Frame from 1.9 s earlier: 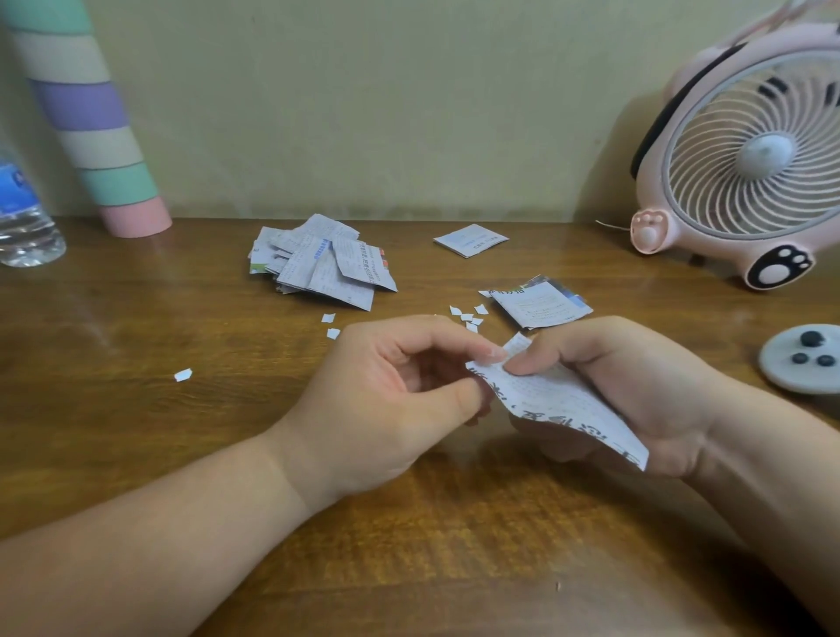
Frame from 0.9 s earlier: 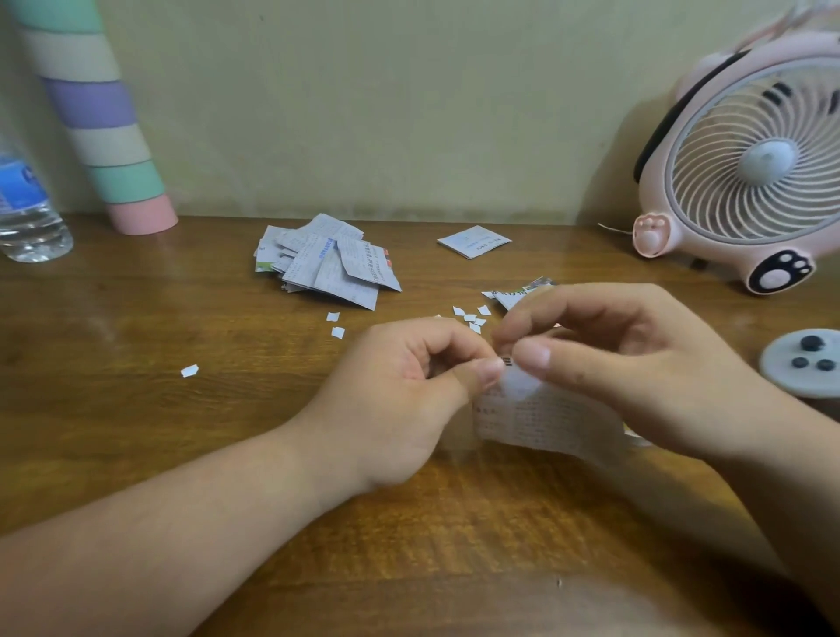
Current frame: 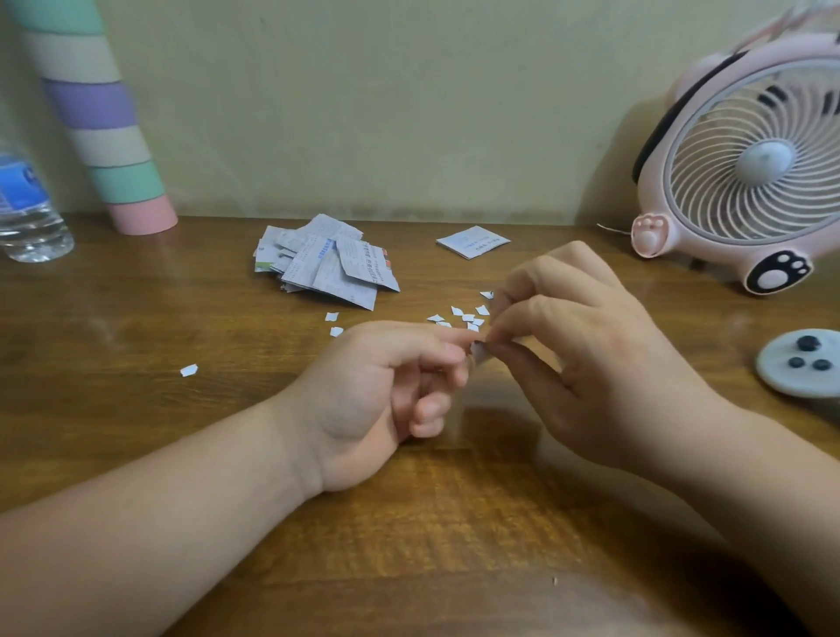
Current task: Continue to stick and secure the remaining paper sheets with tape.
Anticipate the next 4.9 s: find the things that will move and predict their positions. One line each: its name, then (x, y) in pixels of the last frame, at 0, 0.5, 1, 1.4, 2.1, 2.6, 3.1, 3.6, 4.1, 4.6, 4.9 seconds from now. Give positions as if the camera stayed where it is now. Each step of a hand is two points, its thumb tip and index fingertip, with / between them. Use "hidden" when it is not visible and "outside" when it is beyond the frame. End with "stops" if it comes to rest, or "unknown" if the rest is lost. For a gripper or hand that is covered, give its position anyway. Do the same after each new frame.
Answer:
newspaper sheet with bold Chinese characters: (514, 366) (514, 380) (544, 394) (515, 363) (482, 465) (465, 459) (466, 448) stops
roll of thin white tape: (621, 429) (621, 429) (621, 429) (621, 429) (586, 396) (569, 379) (544, 393) (536, 405) (541, 352) (553, 369) (559, 376)
left hand: (466, 369)/(488, 358) (468, 316)/(452, 341) (488, 343)/(489, 293) (468, 337)/(461, 291) (519, 366)/(495, 434) (494, 371)/(484, 328) (496, 362)/(496, 353) (483, 341)/(492, 336) (475, 335)/(475, 345) (483, 365)/(487, 360) (482, 369)/(488, 362)
right hand: (493, 332)/(499, 337) (504, 336)/(519, 332) (493, 356)/(470, 337) (511, 282)/(536, 361) (502, 377)/(534, 410) (564, 399)/(516, 295) (515, 385)/(486, 320) (483, 342)/(486, 382) (473, 396)/(502, 421) (522, 357)/(511, 324) (511, 356)/(511, 320)

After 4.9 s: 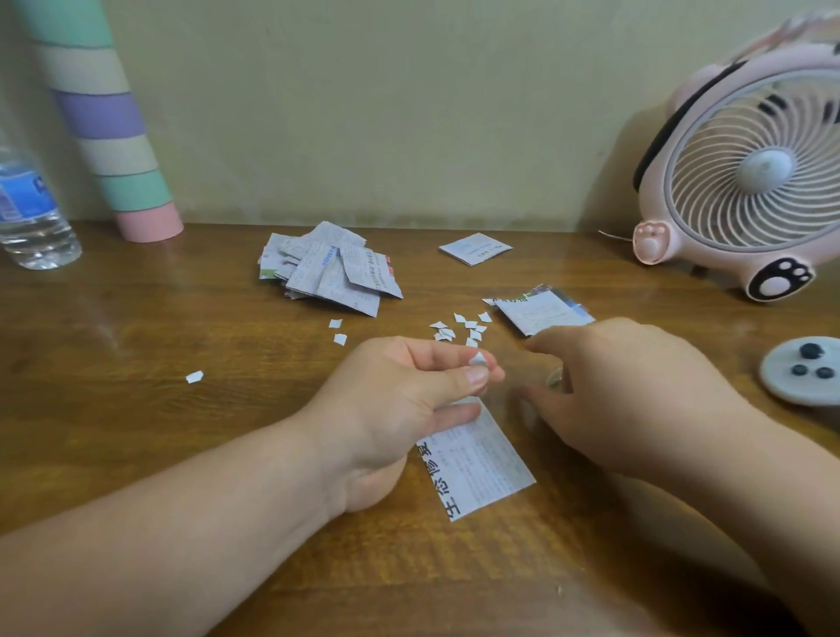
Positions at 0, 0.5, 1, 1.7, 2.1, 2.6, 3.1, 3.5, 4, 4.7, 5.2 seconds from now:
newspaper sheet with bold Chinese characters: (475, 458) (475, 458) (475, 458) (475, 458) (475, 458) (475, 458) (475, 458) (475, 458) (475, 458) (464, 463) (502, 477)
small piece of white tape: (478, 359) (480, 351) (482, 348) (486, 342) hidden hidden hidden hidden hidden hidden hidden
left hand: (485, 377)/(491, 369) (446, 395)/(488, 362) (452, 404)/(496, 356) (457, 408)/(512, 356) (469, 407)/(504, 346) (453, 408)/(493, 348) (451, 407)/(493, 355) (448, 375)/(492, 352) (428, 312)/(444, 359) (420, 294)/(423, 349) (490, 429)/(475, 355)
right hand: (514, 364)/(513, 328) (487, 360)/(482, 357) (489, 360)/(491, 360) (482, 350)/(486, 342) (481, 347)/(492, 352) (480, 345)/(489, 347) (484, 348)/(484, 351) (482, 366)/(487, 365) (497, 346)/(507, 352) (452, 421)/(454, 326) (465, 423)/(453, 329)

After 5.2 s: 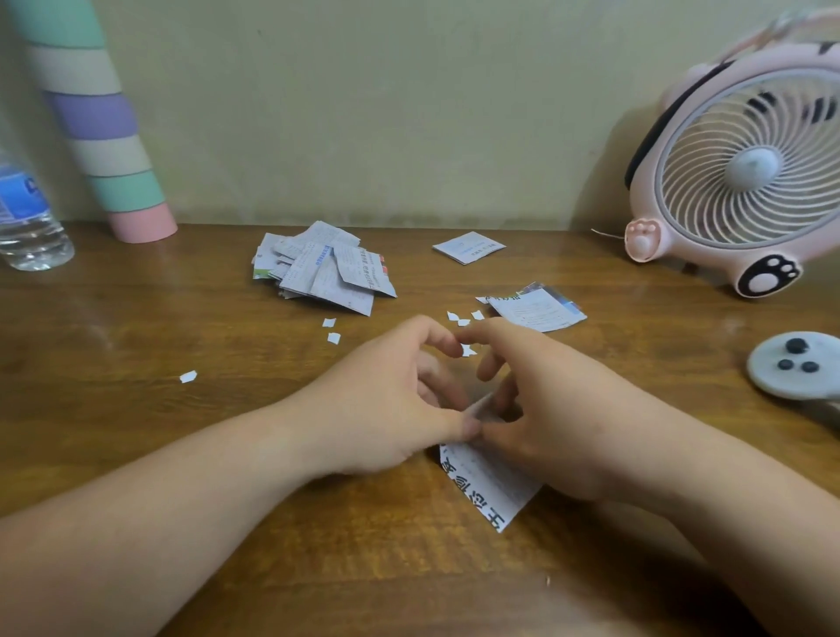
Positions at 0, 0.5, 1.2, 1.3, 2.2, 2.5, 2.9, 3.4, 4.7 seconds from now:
newspaper sheet with bold Chinese characters: (488, 470) (485, 466) (507, 394) (510, 377) (522, 342) (524, 350) (523, 353) (526, 351) (496, 336)
left hand: (482, 425)/(466, 352) (477, 410)/(467, 333) (479, 421)/(487, 342) (483, 410)/(483, 336) (489, 373)/(499, 340) (495, 370)/(496, 336) (492, 380)/(496, 337) (484, 372)/(490, 361) (410, 294)/(493, 340)
right hand: (457, 419)/(444, 327) (462, 428)/(453, 316) (501, 379)/(494, 288) (495, 365)/(498, 293) (488, 351)/(476, 351) (488, 355)/(478, 347) (492, 359)/(476, 353) (498, 360)/(500, 365) (474, 332)/(490, 332)

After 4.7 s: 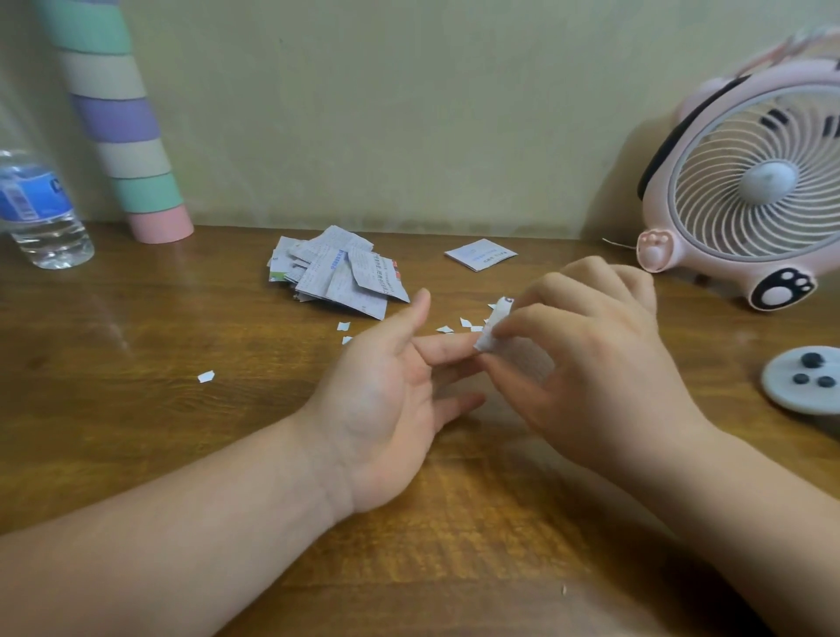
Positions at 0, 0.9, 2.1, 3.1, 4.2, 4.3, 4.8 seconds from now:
newspaper sheet with bold Chinese characters: (514, 344) (522, 389) (528, 363) (480, 374) (462, 381) (460, 379) (449, 371)
newspaper sheet with blue picture: hidden hidden hidden hidden (530, 312) (525, 311) (560, 269)
newspaper sheet with green corner: hidden hidden hidden hidden hidden (519, 316) (556, 276)
left hand: (428, 300)/(509, 347) (436, 282)/(533, 356) (498, 353)/(461, 357) (478, 344)/(478, 329) (477, 370)/(479, 337) (474, 368)/(475, 336) (462, 352)/(476, 336)
right hand: (491, 340)/(507, 340) (506, 350)/(506, 365) (523, 318)/(497, 350) (492, 354)/(523, 388) (522, 328)/(550, 339) (524, 319)/(542, 339) (585, 260)/(580, 261)

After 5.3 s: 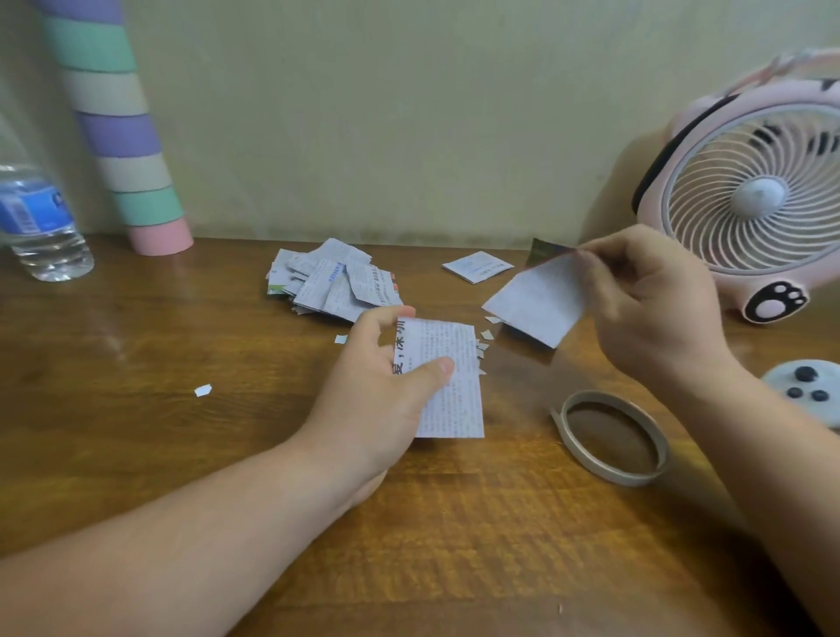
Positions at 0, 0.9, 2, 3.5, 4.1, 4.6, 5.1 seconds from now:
newspaper sheet with bold Chinese characters: (441, 378) (440, 410) (443, 430) (432, 421) (449, 424) (447, 428) (463, 397)
newspaper sheet with blue picture: (549, 253) hidden (484, 398) (474, 387) (492, 382) (503, 375) (532, 371)
newspaper sheet with green corner: (541, 301) (514, 393) (491, 411) (552, 308) hidden hidden hidden
left hand: (449, 360)/(422, 305) (493, 357)/(486, 369) (490, 381)/(479, 380) (456, 346)/(434, 380) (468, 346)/(456, 377) (463, 351)/(452, 387) (471, 367)/(471, 369)
right hand: (586, 251)/(581, 257) (497, 325)/(519, 347) (469, 366)/(486, 394) (582, 301)/(588, 306) (505, 286)/(498, 331) (486, 341)/(491, 330) (499, 338)/(466, 330)

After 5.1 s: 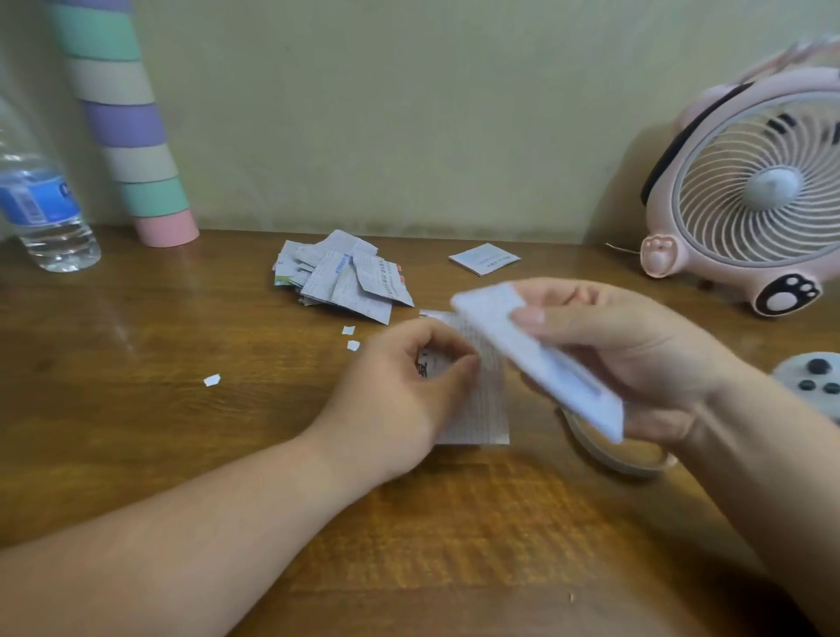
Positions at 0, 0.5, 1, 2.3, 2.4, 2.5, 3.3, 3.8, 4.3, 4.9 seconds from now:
newspaper sheet with bold Chinese characters: (472, 387) (444, 322) (420, 343) (451, 377) (454, 378) (451, 378) (456, 388) (463, 398) (476, 427) (482, 448)
newspaper sheet with blue picture: (545, 360) (471, 380) (472, 375) (505, 378) (507, 378) (507, 379) (500, 380) (510, 384) (514, 386) (515, 397)
left hand: (482, 357)/(481, 359) (449, 375)/(450, 259) (471, 373)/(451, 303) (451, 328)/(464, 340) (449, 324)/(456, 325) (443, 326)/(453, 316) (452, 340)/(470, 308) (451, 338)/(476, 315) (457, 339)/(475, 316) (453, 345)/(470, 336)
right hand: (512, 327)/(478, 319) (448, 363)/(449, 352) (469, 345)/(459, 349) (486, 344)/(461, 349) (487, 345)/(459, 345) (488, 346)/(458, 346) (487, 342)/(455, 343) (489, 347)/(460, 351) (489, 347)/(464, 354) (482, 359)/(467, 367)

